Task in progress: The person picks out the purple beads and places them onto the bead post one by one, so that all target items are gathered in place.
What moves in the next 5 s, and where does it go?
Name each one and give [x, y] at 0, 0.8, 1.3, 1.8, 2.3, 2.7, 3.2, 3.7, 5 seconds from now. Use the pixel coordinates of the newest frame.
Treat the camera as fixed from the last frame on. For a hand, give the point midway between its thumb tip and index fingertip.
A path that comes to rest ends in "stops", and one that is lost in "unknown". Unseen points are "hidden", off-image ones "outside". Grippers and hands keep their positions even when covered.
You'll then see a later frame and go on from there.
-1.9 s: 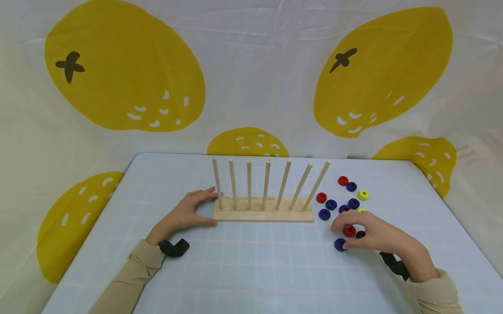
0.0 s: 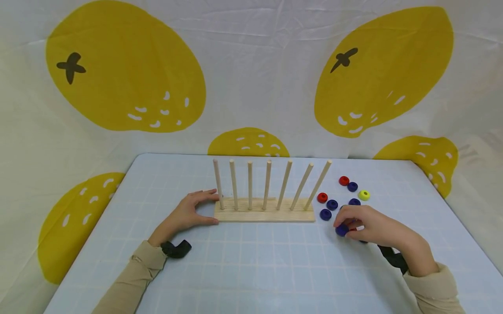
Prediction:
purple bead: [342, 229] [342, 207] [341, 190] [330, 174] [311, 160] [297, 151] [276, 140] [244, 134] [216, 160]
right hand: [340, 235] [341, 213] [338, 196] [326, 177] [309, 165] [294, 154] [271, 143] [238, 137] [210, 161]

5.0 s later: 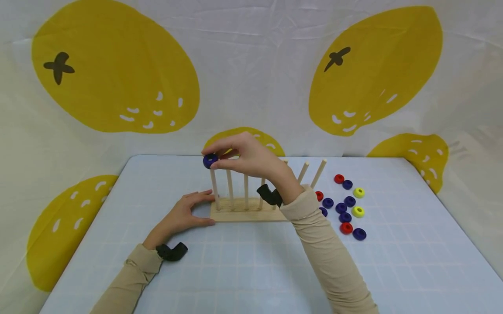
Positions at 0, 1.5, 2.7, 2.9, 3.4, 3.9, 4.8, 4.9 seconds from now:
purple bead: [211, 160] [218, 208] stops
right hand: [205, 162] [211, 150] [283, 158] [303, 158] [344, 156] [368, 156] [350, 183] [349, 185]

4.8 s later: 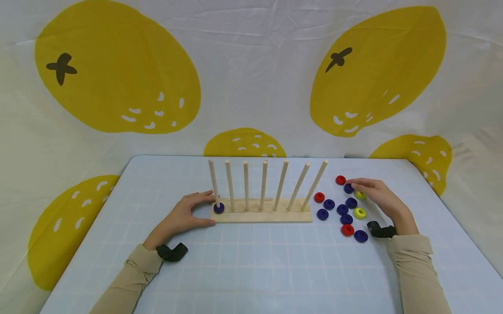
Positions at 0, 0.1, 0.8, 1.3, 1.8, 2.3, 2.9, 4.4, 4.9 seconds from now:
purple bead: [348, 188] [349, 189] [348, 194] [348, 194] [350, 192] [351, 189] [353, 181] [343, 147] [328, 137]
right hand: [352, 185] [351, 186] [347, 191] [346, 194] [348, 191] [350, 187] [352, 179] [341, 144] [327, 133]

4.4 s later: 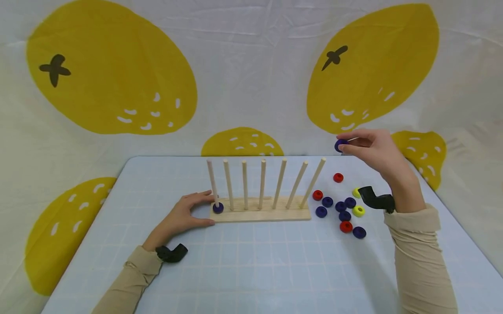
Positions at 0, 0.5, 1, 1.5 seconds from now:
purple bead: [341, 146] [326, 135] [311, 127] [289, 121]
right hand: [339, 142] [324, 131] [307, 122] [284, 118]

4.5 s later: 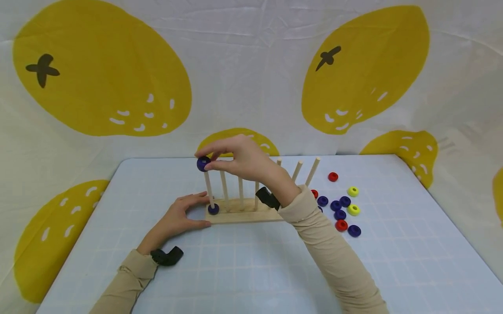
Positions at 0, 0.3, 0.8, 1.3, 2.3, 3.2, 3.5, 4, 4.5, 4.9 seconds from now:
purple bead: [204, 163] [212, 206] stops
right hand: [200, 164] [199, 163] [208, 152] [239, 140] [324, 152] [326, 196] [322, 204] [323, 205] [325, 202] [328, 195]

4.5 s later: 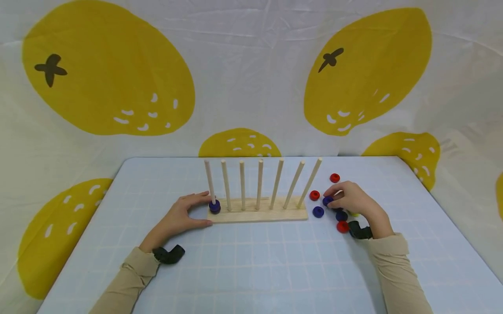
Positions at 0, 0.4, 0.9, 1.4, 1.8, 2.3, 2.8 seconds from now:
purple bead: [328, 201] [331, 194] [332, 183] [332, 167] [329, 147] [311, 133] [288, 124]
right hand: [327, 202] [329, 195] [331, 184] [330, 166] [326, 145] [309, 131] [285, 123]

